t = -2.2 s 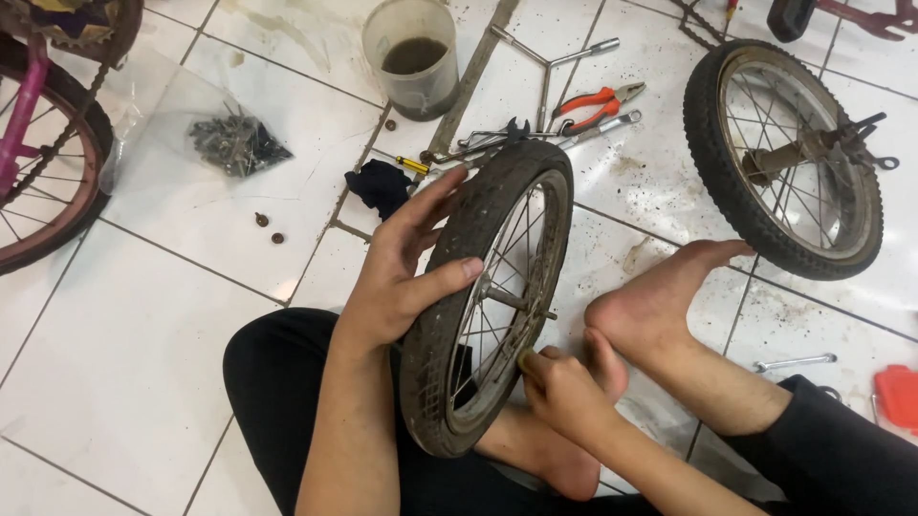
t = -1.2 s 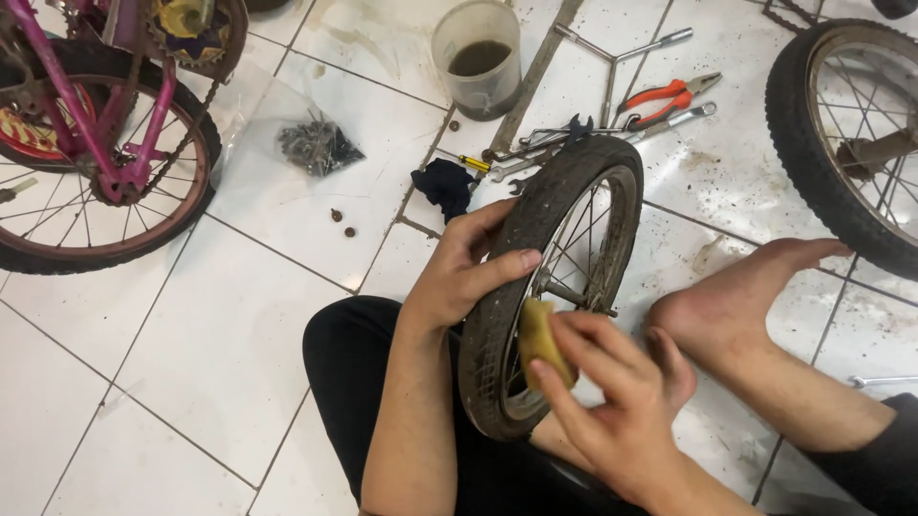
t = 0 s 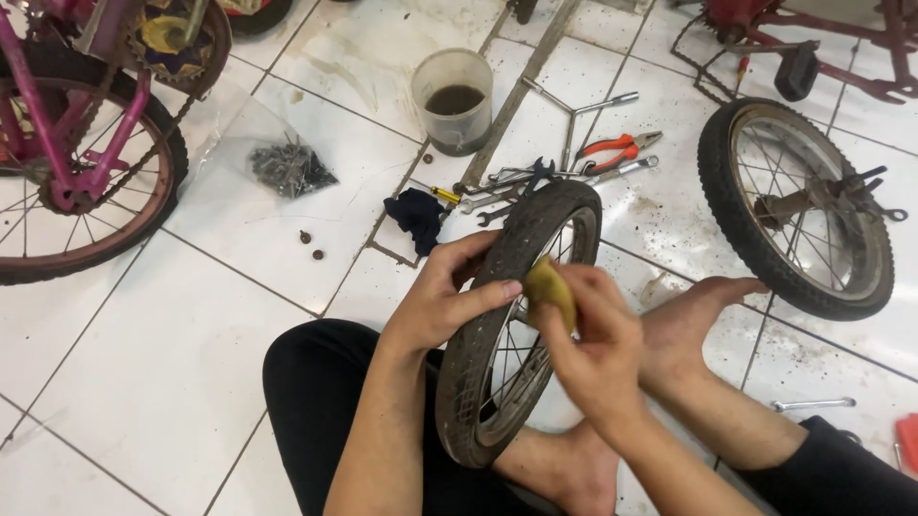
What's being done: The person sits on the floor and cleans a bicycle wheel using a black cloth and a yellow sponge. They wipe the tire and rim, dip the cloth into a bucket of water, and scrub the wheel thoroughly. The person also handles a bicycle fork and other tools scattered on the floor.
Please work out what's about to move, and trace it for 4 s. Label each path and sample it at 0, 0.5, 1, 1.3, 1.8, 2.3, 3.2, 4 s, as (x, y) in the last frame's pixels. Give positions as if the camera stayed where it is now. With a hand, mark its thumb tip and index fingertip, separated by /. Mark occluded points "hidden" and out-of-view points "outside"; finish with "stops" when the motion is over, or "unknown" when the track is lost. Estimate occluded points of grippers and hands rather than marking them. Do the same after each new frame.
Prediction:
yellow sponge: (548, 292) (596, 261) (479, 389) (582, 300) (490, 388) (487, 420) (592, 265) (536, 411)
left hand: (519, 289)/(526, 244) (489, 276)/(497, 242) (489, 280)/(486, 238) (487, 280)/(492, 243) (510, 285)/(516, 248) (515, 280)/(518, 242) (516, 298)/(524, 264) (522, 294)/(527, 251)
right hand: (545, 304)/(549, 261) (586, 281)/(595, 244) (492, 418)/(481, 396) (572, 324)/(572, 290) (494, 423)/(486, 395) (511, 448)/(499, 419) (591, 285)/(584, 260) (536, 437)/(535, 432)

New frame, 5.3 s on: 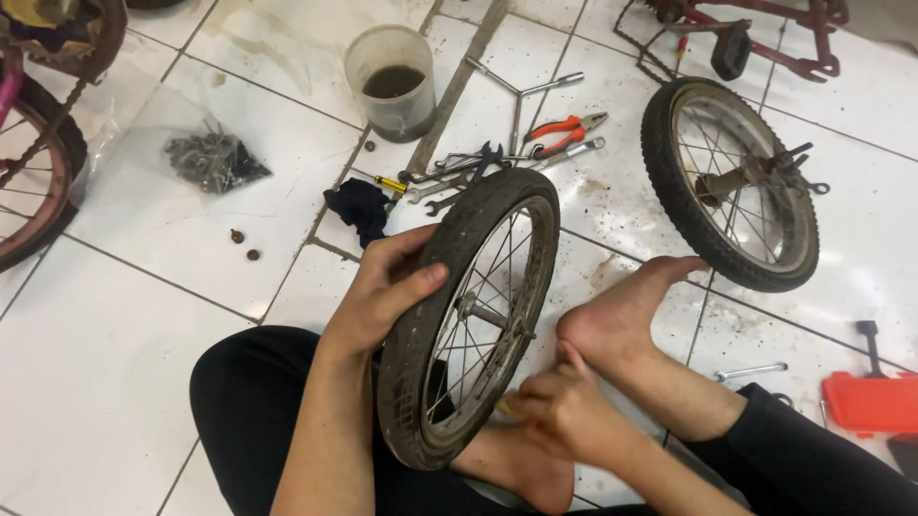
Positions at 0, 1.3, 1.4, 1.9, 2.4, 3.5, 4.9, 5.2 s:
small bicycle wheel with worn tire and thin hub: (470, 315) (482, 321) (483, 322) (474, 318) (477, 328) (448, 333) (396, 292) (393, 288)
yellow sponge: (509, 407) (472, 466) (478, 422) (424, 421) (552, 233) (510, 83) hidden hidden
black cloth: (359, 206) (359, 206) (359, 206) (359, 206) (359, 206) (359, 206) (362, 218) (319, 175)
left hand: (444, 272)/(458, 237) (456, 284)/(469, 239) (455, 285)/(467, 238) (436, 266)/(448, 232) (443, 277)/(455, 233) (433, 304)/(428, 242) (371, 277)/(392, 237) (372, 277)/(390, 238)
right hand: (524, 418)/(506, 404) (490, 420)/(487, 420) (526, 334)/(511, 322) (438, 449)/(424, 419) (558, 258)/(544, 245) (531, 122)/(543, 68) (362, 216)/(353, 193) (315, 164)/(321, 151)

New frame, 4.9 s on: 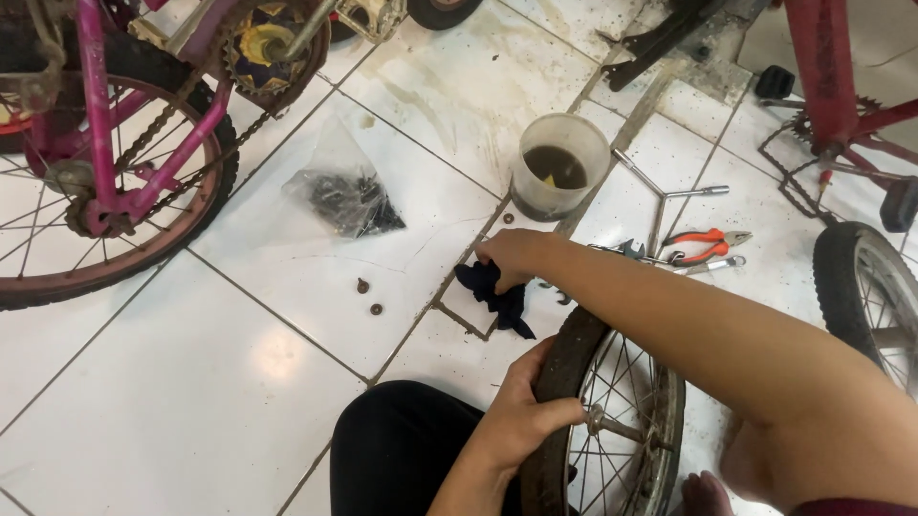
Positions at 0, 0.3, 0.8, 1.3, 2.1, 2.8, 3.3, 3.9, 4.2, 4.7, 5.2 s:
small bicycle wheel with worn tire and thin hub: (605, 427) (603, 423) (597, 412) (599, 413) outside outside (846, 439) (766, 376) (718, 318) (857, 385) (846, 379)
black cloth: (496, 294) (481, 252) (586, 139) (557, 166) stops
left hand: (588, 409)/(588, 354) (587, 408)/(591, 357) (563, 390)/(562, 338) (556, 388)/(554, 335) (900, 489)/(886, 411) outside outside (828, 358)/(803, 293) (790, 297)/(750, 217) outside outside
right hand: (499, 293)/(487, 264) (486, 243)/(486, 227) (599, 143)/(611, 126) (728, 237)/(709, 210) outside outside outside outside outside outside outside

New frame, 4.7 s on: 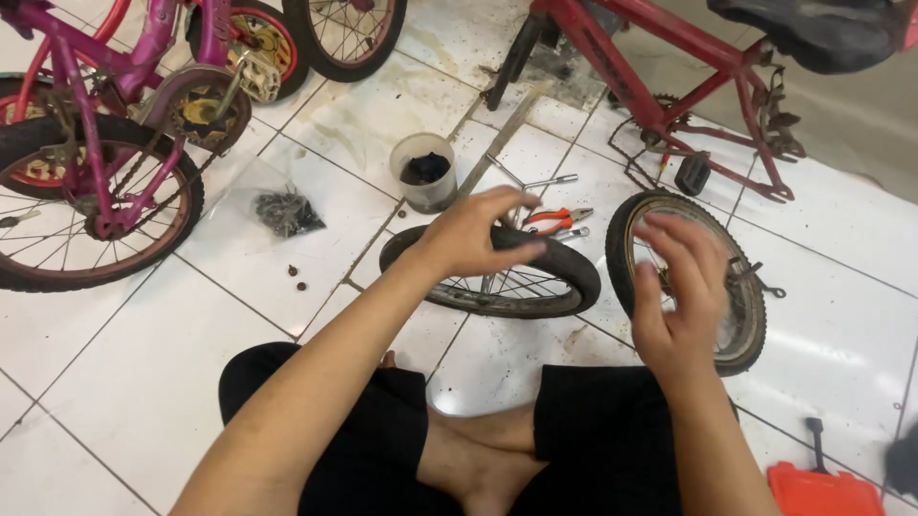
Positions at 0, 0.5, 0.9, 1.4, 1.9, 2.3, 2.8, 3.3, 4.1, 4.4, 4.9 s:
small bicycle wheel with worn tire and thin hub: (491, 272) (472, 266) (495, 262) (493, 275) (496, 272) (469, 279) (464, 287) (446, 292) (455, 294) (452, 300) (426, 294)
knobby bicycle wheel with rusty hub: (687, 281) (687, 281) (687, 281) (687, 281) (680, 285) (684, 296) (687, 301) (700, 303) (773, 326) (803, 311) (791, 281)
left hand: (531, 254)/(531, 210) (475, 170)/(480, 137) (446, 206)/(452, 207) (451, 262)/(447, 241) (472, 283)/(445, 260) (442, 288)/(424, 296) (434, 306)/(417, 314) (421, 304)/(403, 309) (435, 305)/(414, 310) (435, 328)/(418, 306) (398, 337)/(409, 287)
right hand: (642, 263)/(634, 234) (520, 190)/(528, 148) (567, 190)/(545, 173) (645, 273)/(653, 256) (622, 333)/(650, 312) (633, 338)/(654, 327) (637, 346)/(659, 333) (658, 348)/(681, 336) (718, 351)/(742, 351) (749, 334)/(777, 332) (659, 397)/(669, 377)

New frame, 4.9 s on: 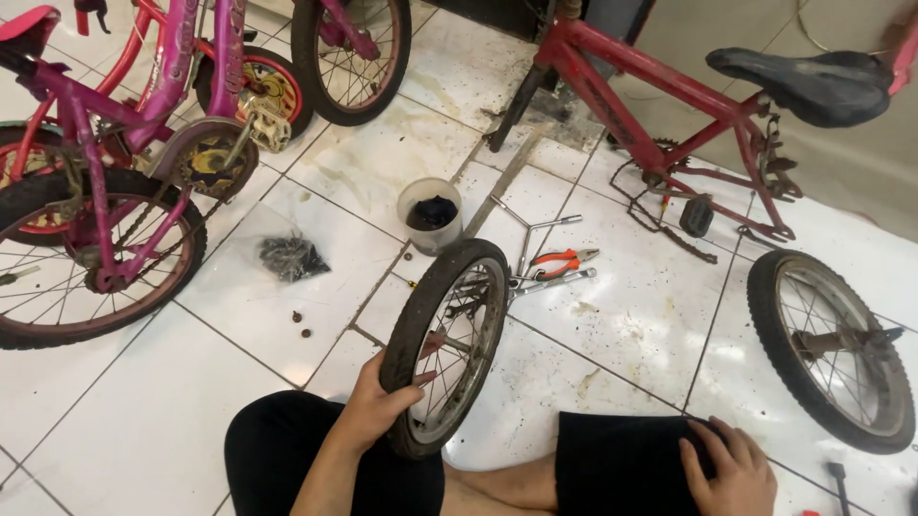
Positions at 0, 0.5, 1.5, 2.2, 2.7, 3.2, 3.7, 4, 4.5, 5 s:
small bicycle wheel with worn tire and thin hub: (448, 345) (350, 376) (325, 324) (296, 308) (252, 322) (241, 319) (256, 326) (262, 327) (271, 322) (280, 325)
orange-handled pliers: (564, 262) (564, 262) (564, 262) (544, 279) (485, 307) (461, 297) (430, 289) (428, 289) (418, 293) (400, 295)
small yellow screwdriver: (417, 286) (417, 286) (417, 286) (417, 286) (392, 287) (382, 282) (368, 278) (353, 274) stops
bunch of metal wrenches: (473, 295) (473, 295) (473, 295) (475, 293) (427, 312) (414, 308) (395, 299) (392, 292) (377, 295) (377, 295)
left hand: (420, 392)/(430, 339) (356, 393)/(333, 364) (279, 320)/(337, 265) (237, 313)/(293, 293) (176, 342)/(254, 316) (163, 342)/(243, 322) (197, 348)/(252, 335) (214, 352)/(253, 343) (237, 324)/(258, 326) (245, 329)/(266, 327)
right hand: (685, 445)/(692, 423) (688, 422)/(689, 423) (567, 333)/(572, 316) (486, 291)/(507, 271) (434, 306)/(462, 285) (426, 348)/(439, 298) (393, 319)/(415, 280) (446, 287)/(468, 262) (426, 328)/(435, 287) (441, 296)/(446, 285)

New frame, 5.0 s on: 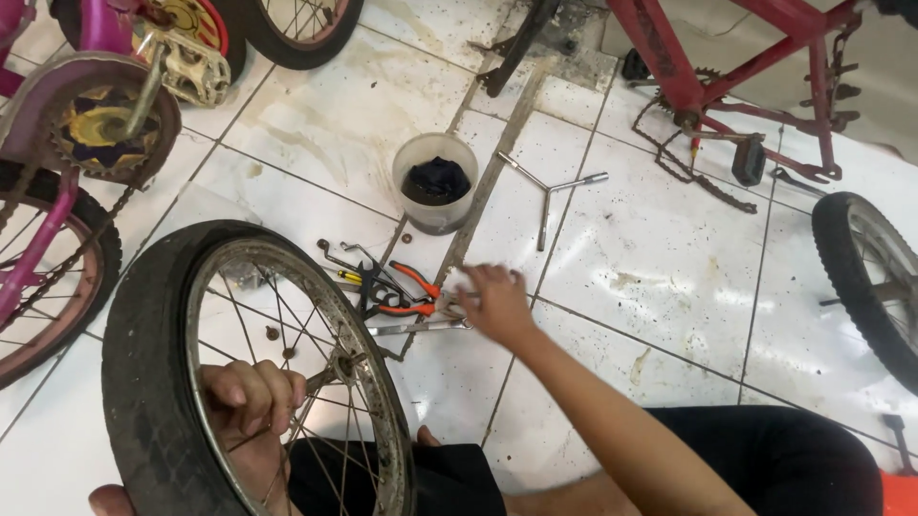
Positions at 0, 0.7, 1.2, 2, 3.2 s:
small bicycle wheel with worn tire and thin hub: (261, 390) (213, 406) (168, 446) (178, 461) (308, 337)
Y-shaped socket wrench: (548, 189) (550, 234) (409, 317) (286, 362) hidden
left hand: (204, 408)/(240, 400) (48, 509)/(195, 414) outside/(154, 443) outside/(177, 426) (377, 208)/(333, 222)
right hand: (457, 292)/(458, 277) (573, 262)/(568, 274) (469, 328)/(459, 352) (592, 442)/(587, 409) (763, 501)/(775, 464)

